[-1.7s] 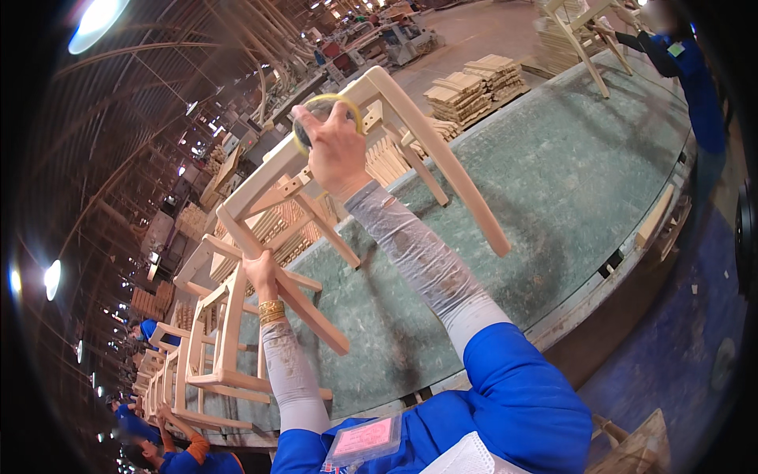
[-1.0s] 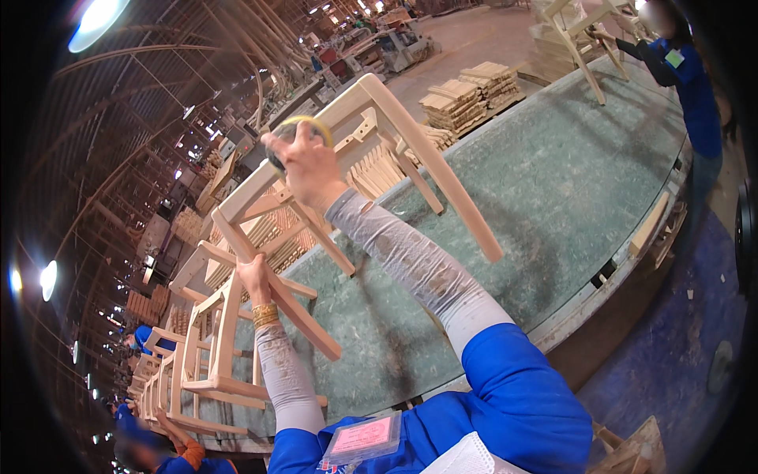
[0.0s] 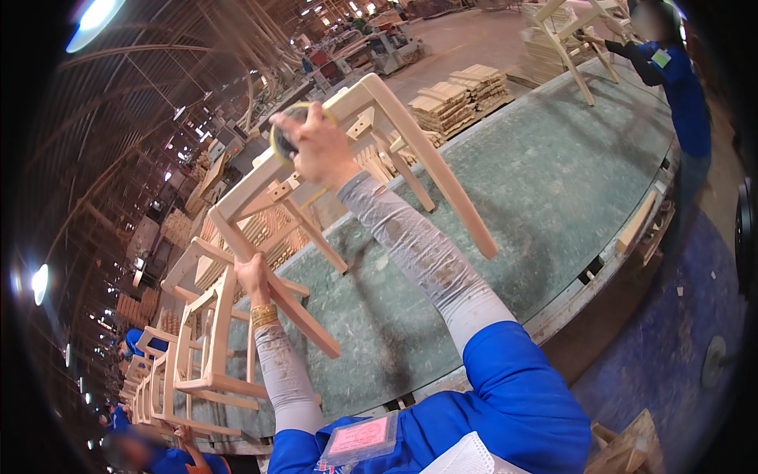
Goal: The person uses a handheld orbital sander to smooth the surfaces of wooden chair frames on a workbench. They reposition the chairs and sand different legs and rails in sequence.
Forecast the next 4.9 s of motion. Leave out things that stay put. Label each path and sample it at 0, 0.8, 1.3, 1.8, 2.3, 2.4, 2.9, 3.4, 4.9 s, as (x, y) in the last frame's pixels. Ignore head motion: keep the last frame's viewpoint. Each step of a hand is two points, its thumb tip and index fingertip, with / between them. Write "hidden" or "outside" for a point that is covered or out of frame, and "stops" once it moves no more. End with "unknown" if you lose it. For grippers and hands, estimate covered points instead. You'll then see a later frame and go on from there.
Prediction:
orbital sander with yellow pad: (301, 130) (421, 129) (401, 106) (400, 90) (414, 97) (449, 145) (533, 320) (495, 255) (495, 350)
light wooden chair frame: (330, 186) (336, 178) (326, 181) (326, 181) (332, 183) (330, 183) (326, 166) (324, 164) (325, 158)
left hand: (259, 251)/(251, 245) (260, 247)/(253, 243) (263, 253)/(255, 248) (264, 252)/(256, 246) (263, 248)/(254, 243) (260, 246)/(252, 243) (250, 223)/(246, 224) (251, 220)/(245, 221) (247, 214)/(243, 215)
right hand: (298, 148)/(279, 112) (420, 150)/(415, 100) (406, 114)/(393, 73) (410, 104)/(395, 65) (426, 102)/(418, 59) (461, 146)/(451, 100) (537, 329)/(550, 295) (499, 273)/(506, 237) (498, 360)/(505, 327)

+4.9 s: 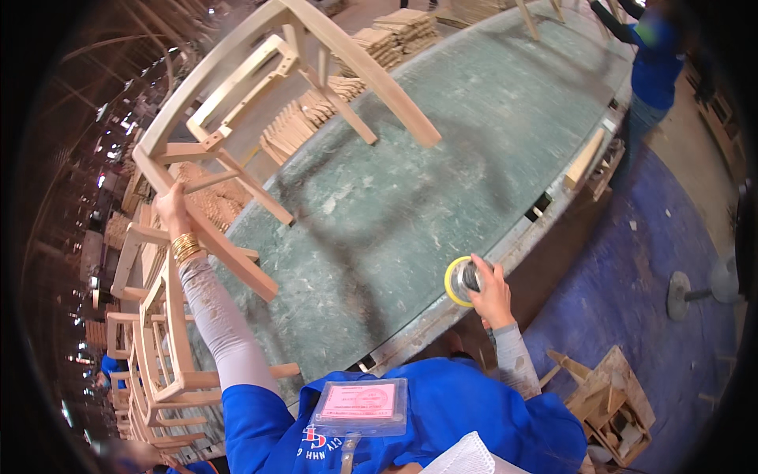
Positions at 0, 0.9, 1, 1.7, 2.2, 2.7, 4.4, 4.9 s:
orbital sander with yellow pad: (468, 281) (417, 305) (397, 298) (167, 248) (165, 243) (166, 233) (134, 241) (224, 255)
light wooden chair frame: (258, 104) (223, 129) (219, 131) (211, 152) (214, 147) (218, 145) (220, 151) (228, 152)
left hand: (181, 181)/(177, 184) (182, 187)/(186, 165) (188, 190)/(193, 167) (253, 234)/(266, 213) (258, 236)/(271, 217) (260, 236)/(272, 217) (271, 245)/(285, 226) (264, 245)/(280, 229)
right hand: (473, 291)/(475, 255) (423, 313)/(412, 281) (406, 309)/(395, 277) (203, 225)/(169, 200) (205, 225)/(171, 197) (208, 219)/(176, 189) (179, 198)/(143, 173) (268, 254)/(232, 214)

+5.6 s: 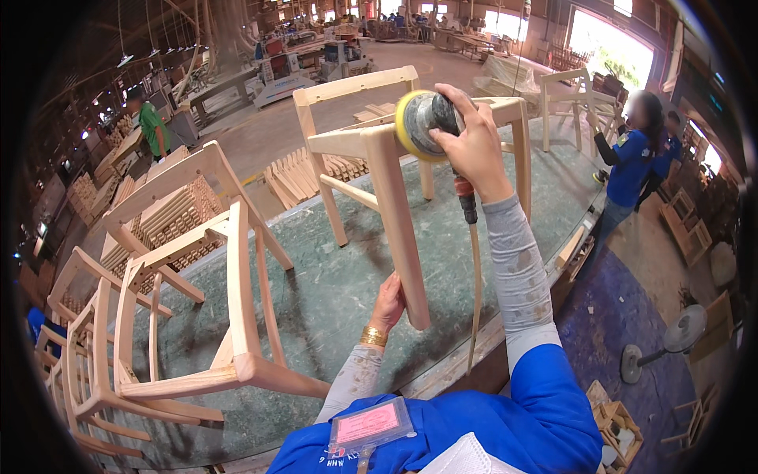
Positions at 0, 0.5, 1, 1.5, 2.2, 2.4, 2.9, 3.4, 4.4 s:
orbital sander with yellow pad: (429, 124) (425, 111) (433, 114) (477, 203) (422, 332) (420, 336) (414, 329) (414, 329) (488, 286)
light wooden chair frame: (403, 154) (402, 157) (393, 151) (373, 143) (352, 129) (352, 135) (385, 131) (409, 119) (457, 133)
left hand: (397, 272)/(410, 264) (400, 276)/(412, 267) (396, 265)/(410, 256) (369, 210)/(383, 198) (370, 199)/(385, 191) (373, 202)/(389, 196) (353, 172)/(340, 160) (393, 138)/(388, 137) (447, 133)/(442, 132)
right hand: (437, 133)/(442, 87) (430, 108)/(424, 65) (441, 116)/(448, 74) (484, 214)/(498, 177) (425, 341)/(423, 311) (420, 326)/(427, 302) (410, 272)/(425, 251) (506, 242)/(511, 224) (490, 313)/(502, 278)

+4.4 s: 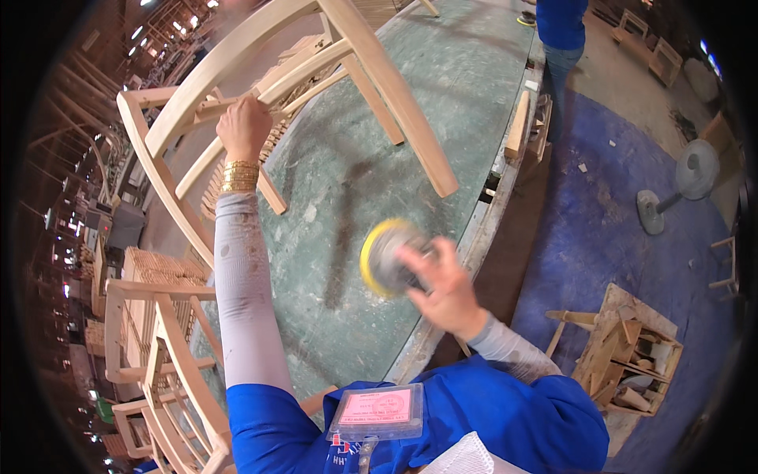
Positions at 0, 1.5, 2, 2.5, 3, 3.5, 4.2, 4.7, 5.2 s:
orbital sander with yellow pad: (398, 257) (445, 174) (445, 152) (431, 109) (455, 159) (461, 203) (441, 107) (408, 67) (478, 173)
right hand: (414, 289)/(400, 251) (449, 198)/(440, 157) (451, 183)/(443, 138) (444, 142)/(432, 95) (464, 190)/(457, 150) (469, 236)/(460, 202) (452, 131)/(445, 85) (417, 86)/(397, 36) (483, 186)/(489, 145)

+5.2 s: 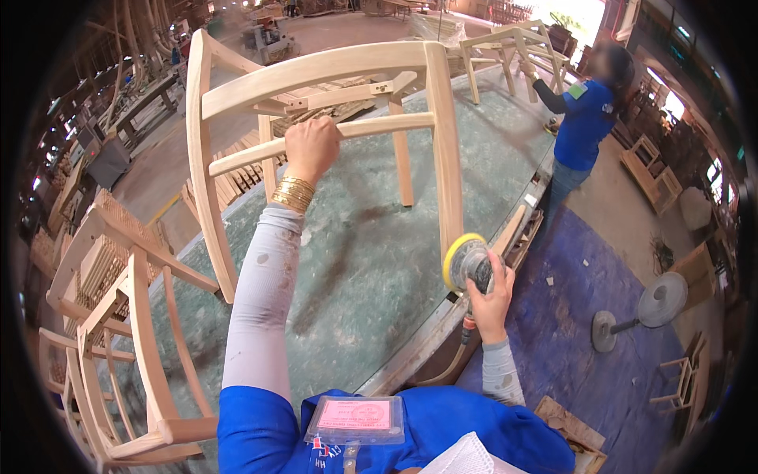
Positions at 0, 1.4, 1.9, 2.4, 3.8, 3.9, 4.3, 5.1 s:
orbital sander with yellow pad: (471, 264) (350, 337) (366, 318) stops
light wooden chair frame: (322, 118) (333, 190) (352, 188) (323, 165) (408, 126) stops
left hand: (326, 134)/(325, 136) (332, 191)/(327, 200) (337, 212)/(325, 224) (329, 225)/(325, 235) (321, 271)/(312, 259) (319, 284)/(310, 274) (306, 332)/(299, 323) (327, 381)/(317, 378)
right hand: (472, 276)/(490, 246) (357, 360)/(350, 332) (454, 171)/(448, 162) (389, 121)/(388, 117) (442, 233)/(442, 224) (429, 246)/(427, 238) (435, 214)/(443, 189) (404, 289)/(396, 284)

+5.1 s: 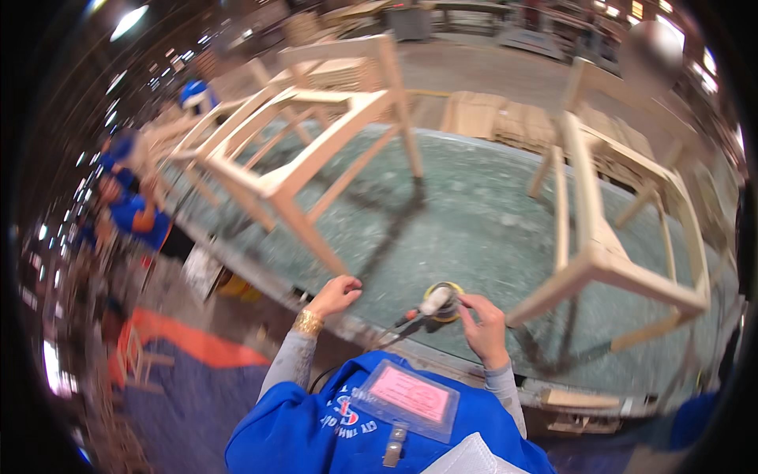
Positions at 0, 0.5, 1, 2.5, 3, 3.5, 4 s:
orbital sander with yellow pad: (441, 302) (441, 302) (441, 302) (449, 300) (332, 112) (462, 232) (401, 301)
light wooden chair frame: (317, 142) (317, 142) (262, 167) (283, 130) (267, 132) (282, 135) (280, 131)
left hand: (360, 296)/(359, 288) (312, 274)/(302, 255) (298, 280)/(298, 273) (189, 168)/(201, 167) (192, 196)/(203, 192) (181, 181)/(200, 179) (182, 172)/(204, 173)
right hand: (464, 310)/(463, 301) (386, 269)/(389, 261) (365, 174)/(357, 178) (456, 308)/(479, 285) (380, 141)/(382, 92) (470, 253)/(501, 219) (412, 314)/(419, 280)

